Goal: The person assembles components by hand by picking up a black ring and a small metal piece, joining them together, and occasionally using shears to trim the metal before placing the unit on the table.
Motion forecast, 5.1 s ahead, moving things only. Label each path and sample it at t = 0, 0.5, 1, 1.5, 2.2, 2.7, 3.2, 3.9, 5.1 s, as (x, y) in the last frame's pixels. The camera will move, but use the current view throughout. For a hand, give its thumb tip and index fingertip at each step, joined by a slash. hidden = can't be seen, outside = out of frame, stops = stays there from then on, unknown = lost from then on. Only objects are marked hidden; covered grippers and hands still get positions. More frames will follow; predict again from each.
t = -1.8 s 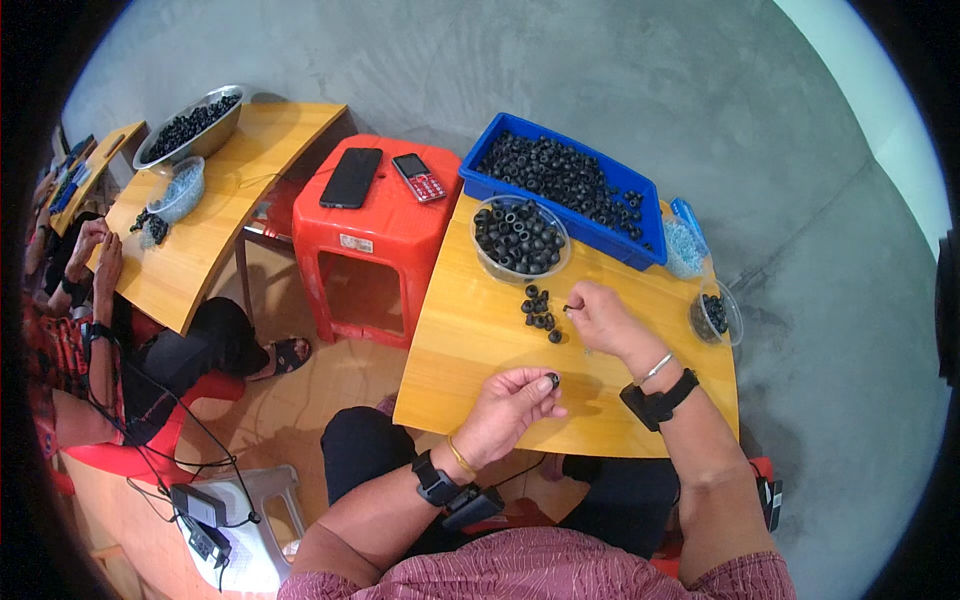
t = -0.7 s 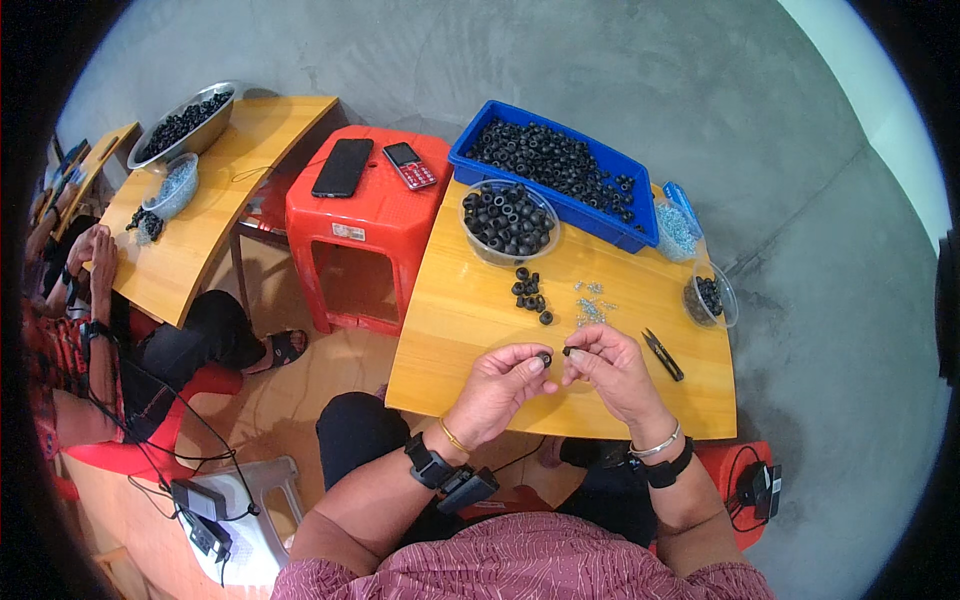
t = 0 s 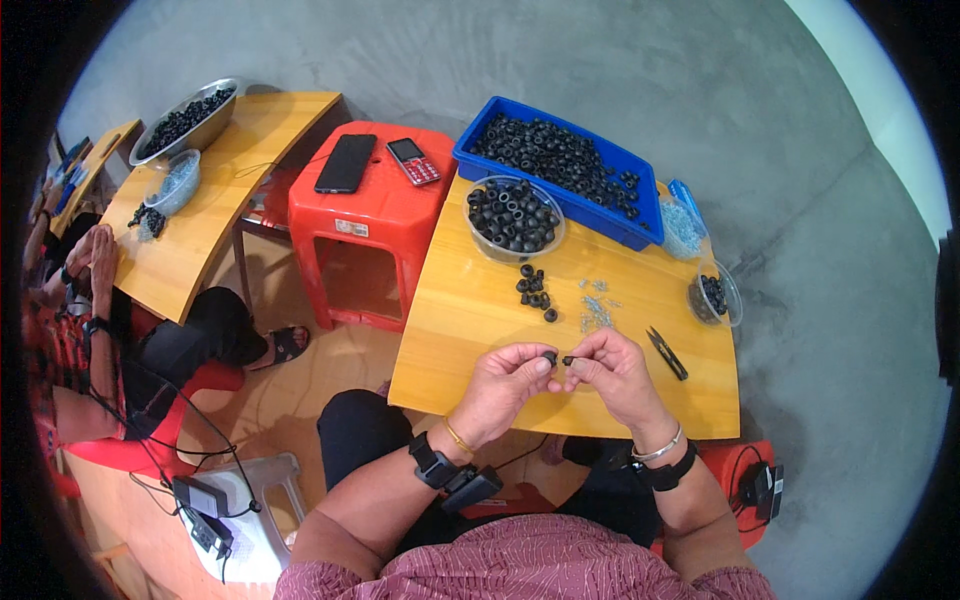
black plastic ring cap: (549, 358) (552, 359) (553, 367) (563, 382) (561, 377) (560, 381) stops
left hand: (543, 362)/(555, 350) (544, 362)/(556, 352) (546, 365)/(558, 363) (553, 374)/(566, 375) (549, 370)/(565, 378) (558, 382)/(572, 384) (560, 385)/(577, 391) (547, 371)/(555, 389) (553, 385)/(553, 382)
right hand: (573, 364)/(576, 356) (566, 365)/(572, 362) (563, 375)/(571, 375) (562, 394)/(566, 379) (561, 389)/(557, 361) (562, 394)/(559, 368) (556, 400)/(550, 370) (559, 403)/(553, 368) (554, 392)/(568, 390)

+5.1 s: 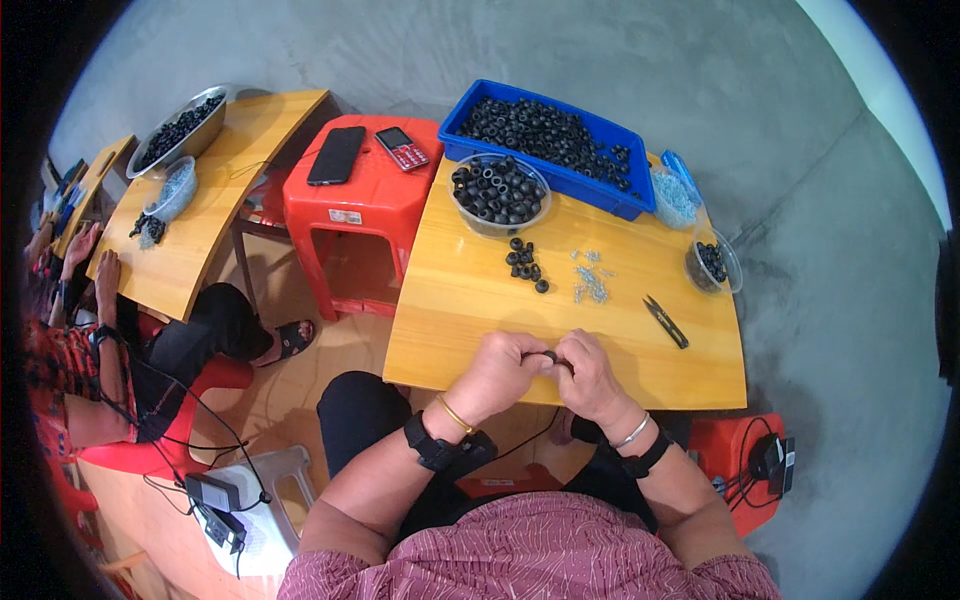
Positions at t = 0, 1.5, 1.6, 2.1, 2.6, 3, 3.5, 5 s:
black plastic ring cap: (550, 357) hidden hidden hidden hidden hidden (535, 334) (575, 357)
left hand: (548, 357)/(548, 355) (543, 371)/(540, 367) (540, 371)/(541, 368) (539, 373)/(539, 368) (538, 369)/(540, 369) (535, 368)/(538, 369) (529, 339)/(537, 335) (561, 358)/(575, 368)
right hand: (550, 365)/(564, 362) (554, 358)/(557, 363) (555, 359)/(558, 364) (553, 363)/(556, 363) (552, 362)/(553, 364) (550, 362)/(552, 366) (574, 351)/(574, 351) (587, 365)/(590, 345)

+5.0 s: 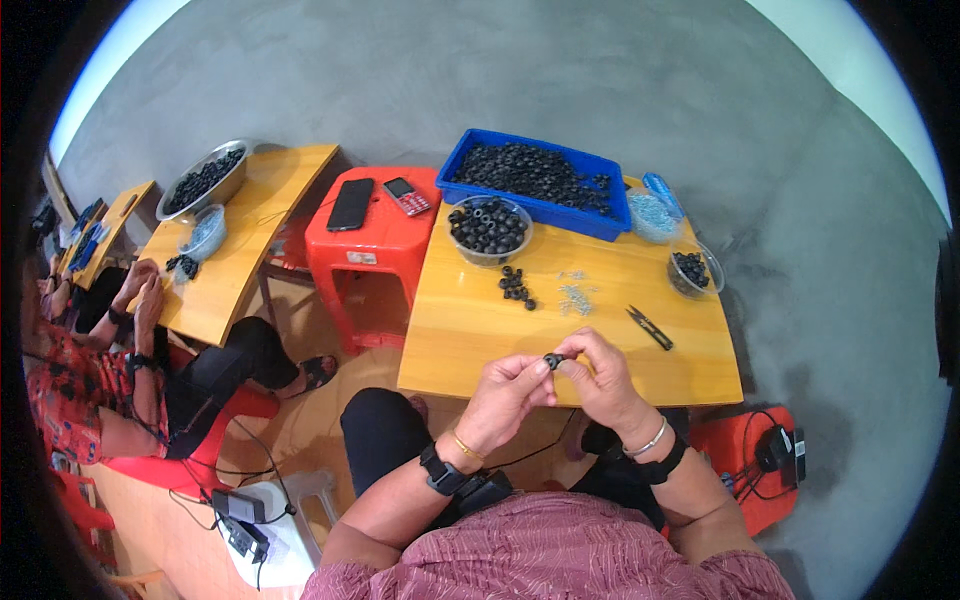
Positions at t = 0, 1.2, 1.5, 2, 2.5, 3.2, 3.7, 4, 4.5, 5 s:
black plastic ring cap: (530, 304) (523, 305) (525, 309) (518, 342) (522, 353) (517, 347) stops
small metal spring: hidden hidden hidden hidden hidden (598, 294) (569, 322) (553, 335) (529, 346) (527, 343)
left hand: (540, 362)/(553, 370) (535, 371)/(543, 367) (522, 357)/(533, 350) (514, 352)/(526, 339) (522, 362)/(533, 358) (514, 357)/(526, 354) (512, 352)/(526, 344) stops
right hand: (563, 366)/(563, 348) (539, 314)/(540, 300) (543, 327)/(542, 309) (536, 356)/(529, 334) (567, 339)/(563, 327) (603, 296)/(605, 291) (574, 329)/(571, 321) (559, 340)/(555, 332) (542, 350)/(533, 342) (541, 349)/(532, 335)

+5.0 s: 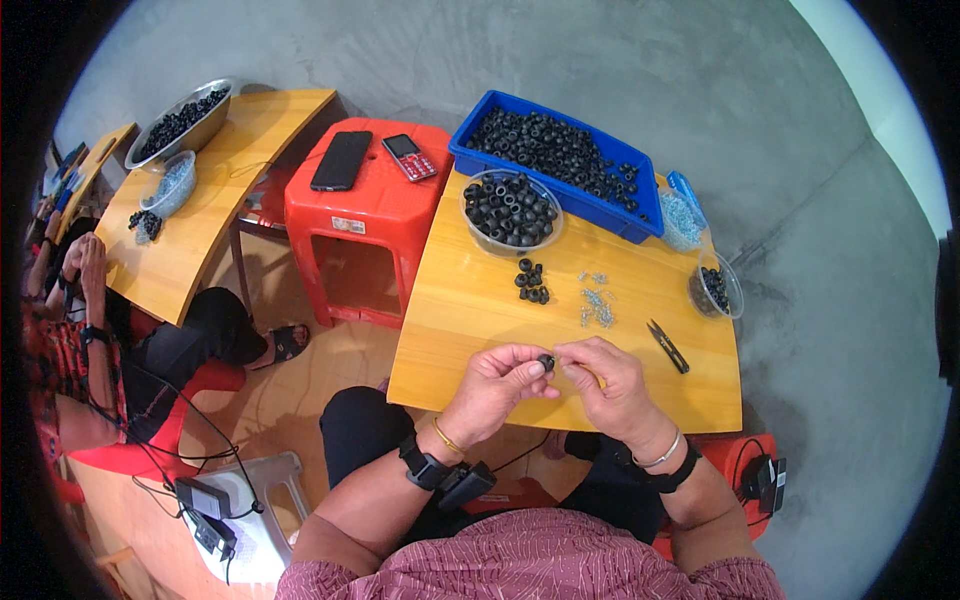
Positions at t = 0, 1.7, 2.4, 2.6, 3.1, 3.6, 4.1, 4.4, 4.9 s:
small black plastic insert: hidden hidden hidden (553, 296) (566, 316) (571, 338) (566, 347) (550, 353) (546, 355)
right hand: (570, 368)/(563, 351) (560, 366)/(566, 363) (562, 298)/(556, 283) (560, 304)/(555, 292) (568, 326)/(574, 315) (576, 345)/(570, 333) (571, 356)/(566, 341) (558, 359)/(554, 347) (555, 360)/(551, 349)

